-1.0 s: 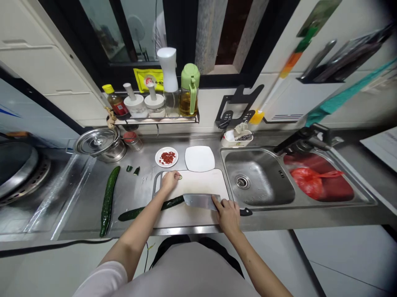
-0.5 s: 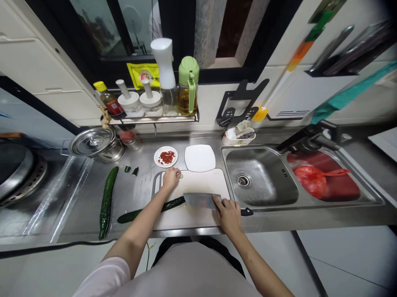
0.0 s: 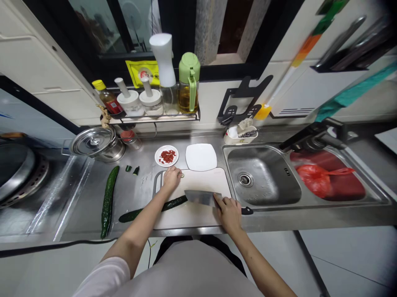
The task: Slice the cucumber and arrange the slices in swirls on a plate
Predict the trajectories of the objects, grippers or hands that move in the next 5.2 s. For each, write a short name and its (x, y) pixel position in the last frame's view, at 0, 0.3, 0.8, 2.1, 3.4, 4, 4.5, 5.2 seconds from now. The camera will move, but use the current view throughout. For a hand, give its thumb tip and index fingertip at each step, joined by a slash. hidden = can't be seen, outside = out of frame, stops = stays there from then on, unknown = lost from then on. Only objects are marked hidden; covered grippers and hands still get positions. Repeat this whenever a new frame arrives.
kitchen knife with black handle: (210, 199) (212, 194) (208, 194) (192, 206) (191, 205) (189, 202) (193, 199) (207, 202)
left hand: (180, 173)/(181, 174) (170, 171)/(171, 170) (177, 199)/(179, 196) (182, 201)/(187, 197) (182, 201)/(187, 197) (182, 201)/(187, 197) (183, 202)/(186, 197) (187, 195)/(187, 190)
right hand: (220, 205)/(214, 194) (219, 202)/(216, 194) (209, 202)/(209, 202) (199, 217)/(197, 215) (197, 217)/(195, 214) (195, 214)/(193, 211) (199, 208)/(198, 206) (211, 206)/(203, 195)

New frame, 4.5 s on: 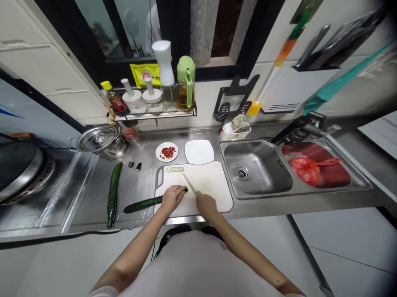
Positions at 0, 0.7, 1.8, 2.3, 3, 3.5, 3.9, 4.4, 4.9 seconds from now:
kitchen knife with black handle: (193, 189) (206, 190) (210, 191) (209, 188) (209, 180) (198, 191) (192, 192) (192, 194) (193, 195)
thin cucumber slice: hidden (189, 184) (185, 169) stops
left hand: (184, 191)/(187, 187) (188, 183)/(188, 180) (183, 168)/(184, 168) (183, 168)/(184, 169) (175, 180)/(176, 180) (184, 190)/(186, 188) stops
right hand: (199, 197)/(198, 196) (210, 194)/(203, 184) (218, 196)/(214, 187) (217, 195)/(213, 185) (212, 188)/(210, 188) (202, 198)/(201, 199) (198, 200)/(197, 200) (198, 203)/(197, 202) (198, 204)/(197, 203)

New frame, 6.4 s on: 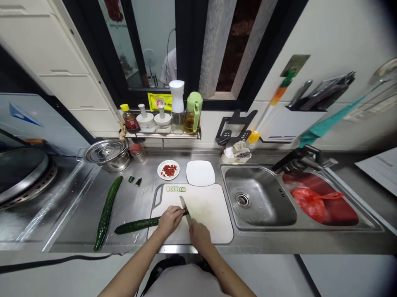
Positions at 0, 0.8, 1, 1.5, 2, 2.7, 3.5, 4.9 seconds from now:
kitchen knife with black handle: (187, 215) (206, 206) (205, 208) (206, 212) stops
long cucumber with cut end: (151, 222) (149, 223) (149, 223) (149, 223) (149, 223) (149, 223) (152, 221) (133, 209)
thin cucumber slice: hidden (191, 199) (190, 201) (185, 193) stops
left hand: (182, 214)/(186, 212) (181, 193)/(182, 190) (191, 200)/(191, 198) (184, 193)/(186, 193) (185, 188)/(187, 189) (180, 185)/(181, 186) (161, 227)/(163, 212) (142, 202)/(140, 197)
right hand: (194, 226)/(192, 224) (213, 209)/(206, 199) (213, 211)/(206, 201) (215, 216)/(210, 207) (218, 218)/(212, 208) (219, 221)/(214, 210) stops

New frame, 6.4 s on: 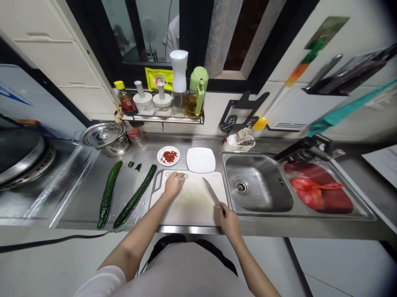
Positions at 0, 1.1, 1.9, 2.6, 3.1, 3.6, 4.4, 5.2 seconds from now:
kitchen knife with black handle: (214, 196) (213, 197) (200, 204) (196, 204) (196, 203) (195, 203) (194, 203) (199, 206)
thin cucumber slice: (186, 176) (186, 175) (181, 191) stops
left hand: (184, 179)/(183, 175) (186, 177)/(187, 177) (177, 189)/(177, 187) stops
right hand: (219, 206)/(218, 203) (219, 206)/(219, 205) (208, 210)/(208, 212) (204, 209)/(204, 211) (205, 210)/(204, 211) (203, 209)/(202, 210) (205, 210)/(202, 210) (209, 214)/(207, 213)

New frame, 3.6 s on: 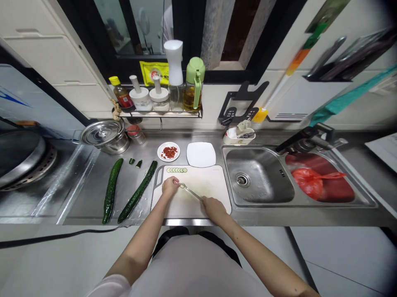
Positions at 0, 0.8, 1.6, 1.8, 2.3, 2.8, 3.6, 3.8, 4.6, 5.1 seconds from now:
kitchen knife with black handle: (197, 196) (196, 196) (200, 199) (204, 198) (209, 194) (209, 193) (212, 194) (212, 194) (200, 197) (199, 196)
thin cucumber slice: (185, 170) (185, 170) (185, 170) (185, 170) (185, 170) (185, 170) (185, 169) (186, 169) (184, 185) (184, 185)
thin cucumber slice: (182, 186) (183, 185) (183, 186) (183, 186) (178, 180) (168, 175) stops
left hand: (180, 184)/(178, 182) (179, 184)/(178, 183) (178, 183)/(179, 183) (181, 185)/(180, 183) (177, 182)/(176, 181) (166, 176)/(167, 175) (185, 170)/(186, 169) (185, 170)/(187, 170) (181, 184)/(181, 183) (181, 184)/(181, 183)
right hand: (204, 202)/(204, 203) (206, 203)/(204, 203) (211, 206)/(208, 206) (212, 203)/(211, 204) (214, 200)/(214, 200) (214, 200)/(213, 202) (218, 202)/(217, 205) (219, 202)/(217, 204) (208, 203)/(209, 206) (208, 203)/(208, 205)

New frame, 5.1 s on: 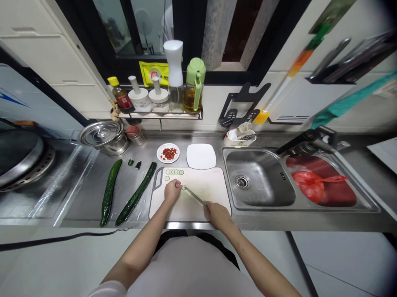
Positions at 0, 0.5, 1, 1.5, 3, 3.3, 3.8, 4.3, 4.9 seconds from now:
kitchen knife with black handle: (198, 199) (198, 199) (197, 199) (198, 199) (210, 197) stops
thin cucumber slice: (181, 172) (181, 172) (181, 172) (181, 172) (181, 172) (181, 172) (181, 172) (183, 172) (185, 186)
thin cucumber slice: (184, 187) (184, 187) (184, 187) (184, 187) (167, 178) (167, 178) hidden hidden (168, 177)
left hand: (180, 186)/(181, 185) (180, 186)/(180, 185) (180, 187)/(181, 185) (180, 186)/(181, 185) (163, 180)/(165, 178) (164, 180)/(165, 179) (172, 174)/(171, 170) (182, 173)/(183, 170) (185, 186)/(184, 185)
right hand: (207, 206)/(207, 209) (208, 206)/(207, 207) (208, 206)/(206, 207) (209, 207)/(206, 207) (216, 204)/(215, 207) stops

